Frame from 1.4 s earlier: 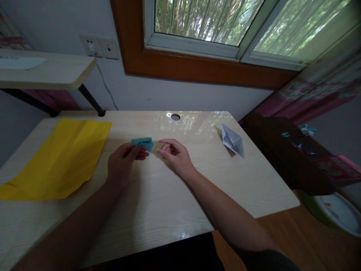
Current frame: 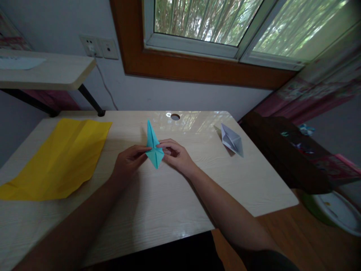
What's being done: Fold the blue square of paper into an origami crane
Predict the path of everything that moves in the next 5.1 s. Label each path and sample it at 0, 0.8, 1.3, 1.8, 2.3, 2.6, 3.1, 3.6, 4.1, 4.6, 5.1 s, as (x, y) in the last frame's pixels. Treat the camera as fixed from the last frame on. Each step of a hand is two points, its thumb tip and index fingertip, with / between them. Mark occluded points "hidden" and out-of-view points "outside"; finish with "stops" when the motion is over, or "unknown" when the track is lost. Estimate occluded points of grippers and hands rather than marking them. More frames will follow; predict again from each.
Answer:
blue folded origami paper: (154, 149) (154, 149) (153, 145) (152, 148) (148, 156) (148, 158) (150, 152) (160, 146) (151, 166) (156, 160) (157, 160)
left hand: (150, 154)/(151, 150) (151, 157)/(155, 151) (152, 155)/(144, 153) (153, 154)/(150, 150) (150, 152)/(146, 156) (146, 149)/(143, 158) (144, 145)/(144, 155) (151, 154)/(150, 160) (154, 155)/(151, 160) (153, 152)/(152, 155) (152, 152)/(152, 156)
right hand: (161, 157)/(158, 148) (160, 155)/(157, 152) (158, 152)/(162, 151) (159, 152)/(160, 149) (154, 160)/(155, 150) (153, 162)/(156, 152) (154, 160)/(157, 149) (166, 142)/(166, 139) (155, 157)/(157, 144) (159, 150)/(164, 139) (158, 152)/(161, 154)

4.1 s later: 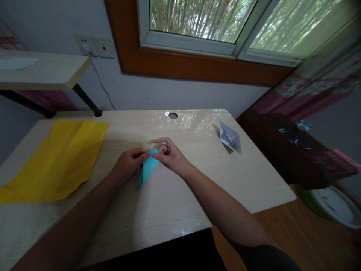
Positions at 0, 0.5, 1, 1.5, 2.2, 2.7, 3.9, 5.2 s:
blue folded origami paper: (149, 165) (154, 160) (155, 159) (150, 157) (148, 150) (147, 149) (155, 165) (154, 155)
left hand: (152, 154)/(150, 159) (150, 151)/(150, 154) (150, 152)/(150, 155) (150, 152)/(150, 155) (145, 147)/(143, 153) (150, 153)/(147, 156) (153, 156)/(152, 165) (157, 160)/(157, 164)
right hand: (153, 156)/(155, 143) (157, 150)/(162, 138) (156, 151)/(159, 153) (151, 155)/(155, 157) (150, 158)/(154, 158) (151, 159)/(154, 156) (154, 154)/(158, 161) (157, 146)/(160, 156)

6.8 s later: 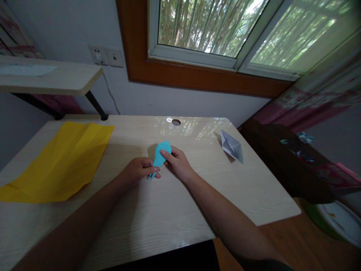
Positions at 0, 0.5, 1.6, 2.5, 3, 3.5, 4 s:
blue folded origami paper: (160, 157) (162, 157) (164, 159) (160, 164) stops
right hand: (162, 151)/(162, 156) (167, 148)/(169, 157) (168, 148)/(171, 155) (163, 151)/(168, 157) (164, 149)/(169, 157) (165, 150)/(166, 154) (166, 149)/(167, 154)

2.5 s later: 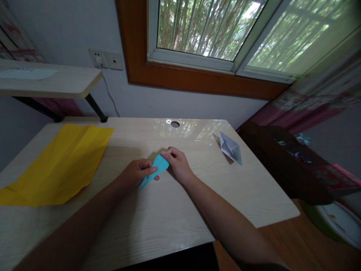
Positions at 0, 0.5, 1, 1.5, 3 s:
left hand: (158, 169)/(154, 176) (158, 169)/(152, 175) (157, 167)/(150, 173) (157, 167)/(149, 173) (154, 161)/(154, 153)

